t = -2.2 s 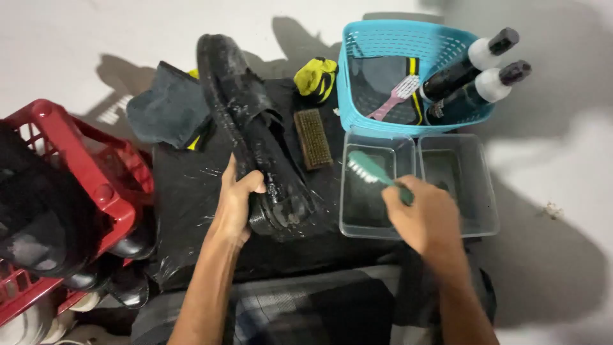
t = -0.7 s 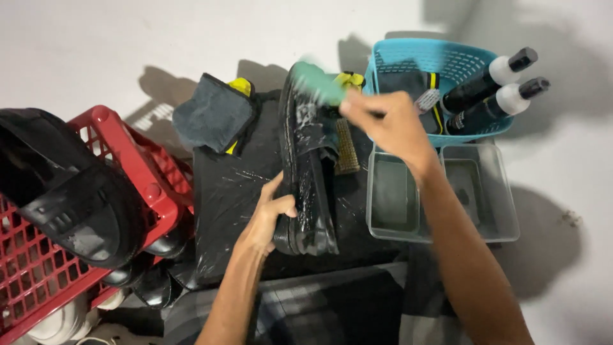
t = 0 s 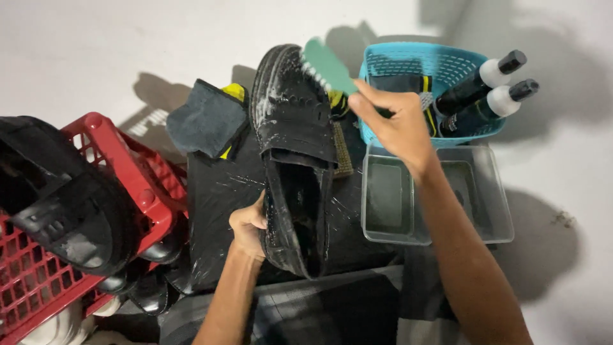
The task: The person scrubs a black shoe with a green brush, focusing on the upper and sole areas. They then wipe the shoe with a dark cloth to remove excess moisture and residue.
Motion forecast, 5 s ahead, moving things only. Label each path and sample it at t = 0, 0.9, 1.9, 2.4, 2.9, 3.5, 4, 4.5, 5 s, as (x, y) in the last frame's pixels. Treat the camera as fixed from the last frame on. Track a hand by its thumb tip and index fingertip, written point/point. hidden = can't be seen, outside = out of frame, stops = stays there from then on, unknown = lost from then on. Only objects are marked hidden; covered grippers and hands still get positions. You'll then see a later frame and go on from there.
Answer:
black leather loafer: (293, 158) (287, 166) (261, 156) (247, 152) (279, 157) (303, 161) (299, 142) (278, 139) (281, 147)
green scrub brush: (343, 82) (362, 83) (345, 99) (329, 110) (342, 60) (349, 77) (359, 64) (310, 159) (318, 135)
left hand: (264, 227)/(273, 203) (247, 220)/(301, 203) (238, 198)/(263, 182) (241, 212)/(274, 184) (247, 216)/(275, 183) (283, 216)/(307, 170) (289, 197)/(295, 149) (278, 183)/(253, 130) (278, 182)/(260, 136)
right hand: (351, 102)/(353, 83) (371, 98)/(394, 127) (355, 119)/(351, 100) (342, 126)/(329, 105) (354, 75)/(369, 111) (355, 85)/(352, 73) (371, 86)/(375, 118) (320, 167)/(309, 155) (329, 142)/(323, 127)

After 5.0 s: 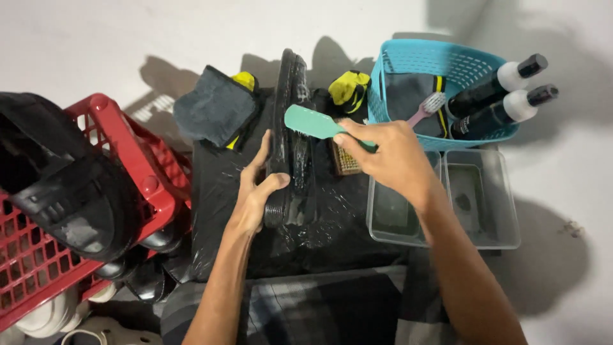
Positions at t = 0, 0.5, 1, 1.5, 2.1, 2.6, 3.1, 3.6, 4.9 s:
black leather loafer: (291, 140) (292, 138) (269, 131) (262, 130) (253, 121) (252, 125) (276, 128) (279, 127) (283, 123)
green scrub brush: (330, 129) (325, 162) (330, 128) (326, 131) (322, 125) (298, 189) (342, 91) (353, 88) (314, 111)
left hand: (286, 176)/(270, 127) (280, 175)/(271, 134) (247, 175)/(261, 175) (230, 186)/(294, 146) (228, 180)/(272, 135) (221, 170)/(265, 129) (236, 186)/(304, 149) (239, 191)/(295, 160) (292, 188)/(285, 142)
right hand: (341, 137)/(336, 122) (339, 167)/(326, 150) (340, 138)/(335, 122) (335, 142)/(328, 127) (329, 142)/(325, 125) (309, 195)/(294, 181) (352, 110)/(349, 96) (358, 114)/(353, 98) (330, 131)/(326, 117)

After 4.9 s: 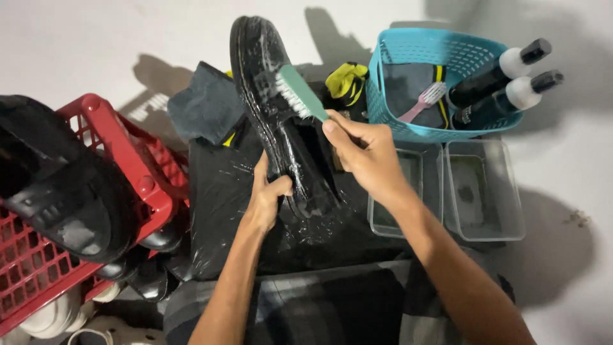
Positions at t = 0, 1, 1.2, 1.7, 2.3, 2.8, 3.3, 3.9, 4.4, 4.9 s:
black leather loafer: (283, 120) (300, 125) (308, 125) (307, 125) (312, 127) (307, 144) (322, 155) (309, 150) (307, 151) (292, 144)
green scrub brush: (314, 107) (409, 179) (401, 178) (397, 165) (382, 66) (349, 83) (347, 97) (364, 68) (373, 91) (360, 118)
left hand: (293, 186)/(285, 139) (305, 178)/(274, 126) (323, 184)/(280, 130) (311, 171)/(280, 131) (304, 190)/(300, 176) (284, 213)/(300, 186) (297, 218)/(315, 192) (274, 216)/(346, 175) (266, 217)/(346, 179) (253, 206)/(328, 167)
right hand: (330, 128)/(326, 113) (409, 193)/(411, 197) (401, 190)/(407, 194) (406, 182)/(403, 160) (393, 87)/(378, 92) (384, 95)/(382, 78) (376, 86)/(373, 70) (371, 99)/(377, 110) (383, 104)/(401, 132) (375, 130)/(363, 107)

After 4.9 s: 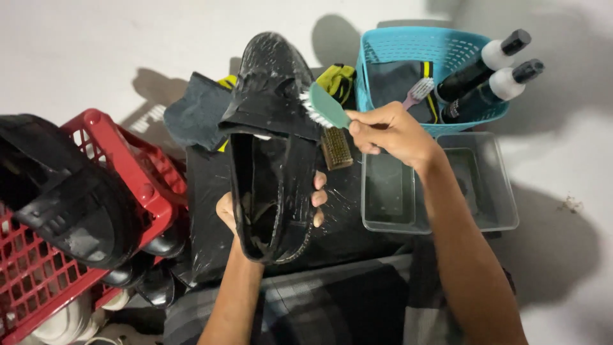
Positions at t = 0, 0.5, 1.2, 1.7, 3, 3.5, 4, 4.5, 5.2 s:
black leather loafer: (272, 146) (257, 133) (251, 120) (253, 119) (291, 144) (294, 144) (294, 145) (278, 130) (244, 129)
green scrub brush: (342, 117) (315, 110) (301, 122) (278, 145) (318, 167) (330, 89) (328, 101) (326, 178) (296, 171)
left hand: (237, 207)/(309, 167) (246, 203)/(258, 195) (289, 200)/(287, 162) (290, 195)/(286, 159) (280, 185)/(270, 144) (288, 182)/(277, 139) (289, 186)/(276, 139) (272, 179)/(265, 155) (218, 178)/(276, 136)
right hand: (357, 128)/(344, 107) (327, 123)/(324, 105) (308, 136)/(301, 124) (291, 155)/(287, 141) (331, 169)/(316, 161) (336, 103)/(338, 88) (338, 112)/(334, 97) (338, 177)/(324, 168) (310, 175)/(296, 157)

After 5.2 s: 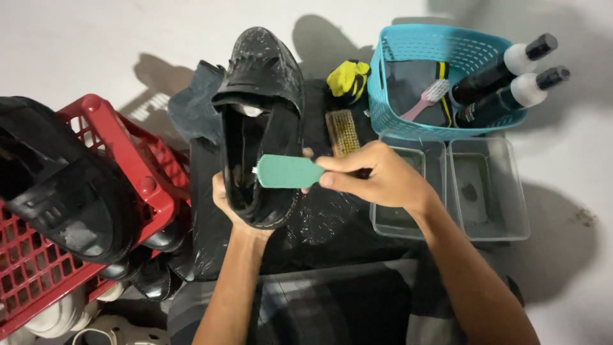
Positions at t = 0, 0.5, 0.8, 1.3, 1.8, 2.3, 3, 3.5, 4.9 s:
black leather loafer: (261, 127) (266, 124) (263, 123) (274, 125) (275, 130) (272, 129) (272, 130) (283, 120) (283, 116)
green scrub brush: (312, 172) (323, 143) (331, 127) (328, 147) (334, 128) (333, 157) (348, 95) (324, 112) (326, 101)
left hand: (231, 178)/(294, 135) (236, 178)/(282, 144) (238, 170)/(283, 131) (236, 167)/(288, 139) (244, 180)/(292, 140) (238, 172)/(285, 134) (224, 172)/(306, 161) (277, 205)/(293, 180) (305, 197)/(294, 152)
right hand: (326, 178)/(312, 158) (336, 161)/(327, 156) (337, 141)/(330, 128) (337, 157)/(328, 145) (341, 142)/(339, 126) (344, 164)/(331, 152) (348, 131)/(345, 135) (335, 126)/(334, 108) (327, 120)/(330, 102)

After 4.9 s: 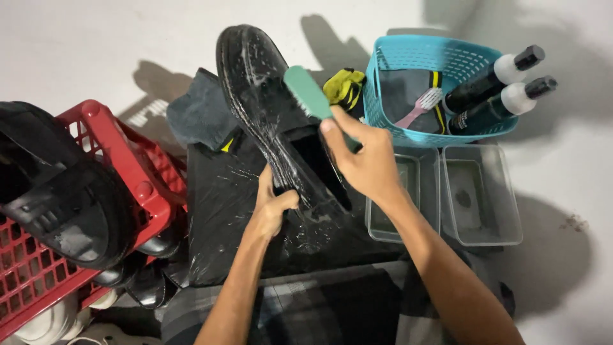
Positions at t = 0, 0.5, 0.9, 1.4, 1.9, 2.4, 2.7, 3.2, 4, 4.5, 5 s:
black leather loafer: (281, 122) (295, 134) (309, 142) (304, 144) (288, 132) (306, 135) (310, 141) (304, 142) (282, 156) (288, 154) (292, 152)
green scrub brush: (322, 107) (327, 97) (336, 116) (376, 94) (406, 183) (394, 181) (390, 186) (384, 189) (363, 163) (355, 137) (374, 134)
left hand: (302, 201)/(291, 157) (302, 209)/(305, 169) (294, 219)/(308, 184) (294, 212)/(307, 183) (286, 202)/(298, 174) (302, 205)/(314, 177) (314, 208)/(325, 182) (308, 204)/(316, 184) (258, 212)/(305, 156) (261, 209)/(311, 158) (262, 202)/(318, 155)
right hand: (323, 125)/(326, 108) (327, 114)/(328, 100) (346, 102)/(347, 86) (381, 103)/(380, 91) (410, 191)/(413, 194) (391, 194)/(402, 198) (388, 197)/(398, 197) (378, 203)/(393, 203) (381, 175)/(366, 159) (371, 135)/(356, 136) (387, 141)/(385, 160)

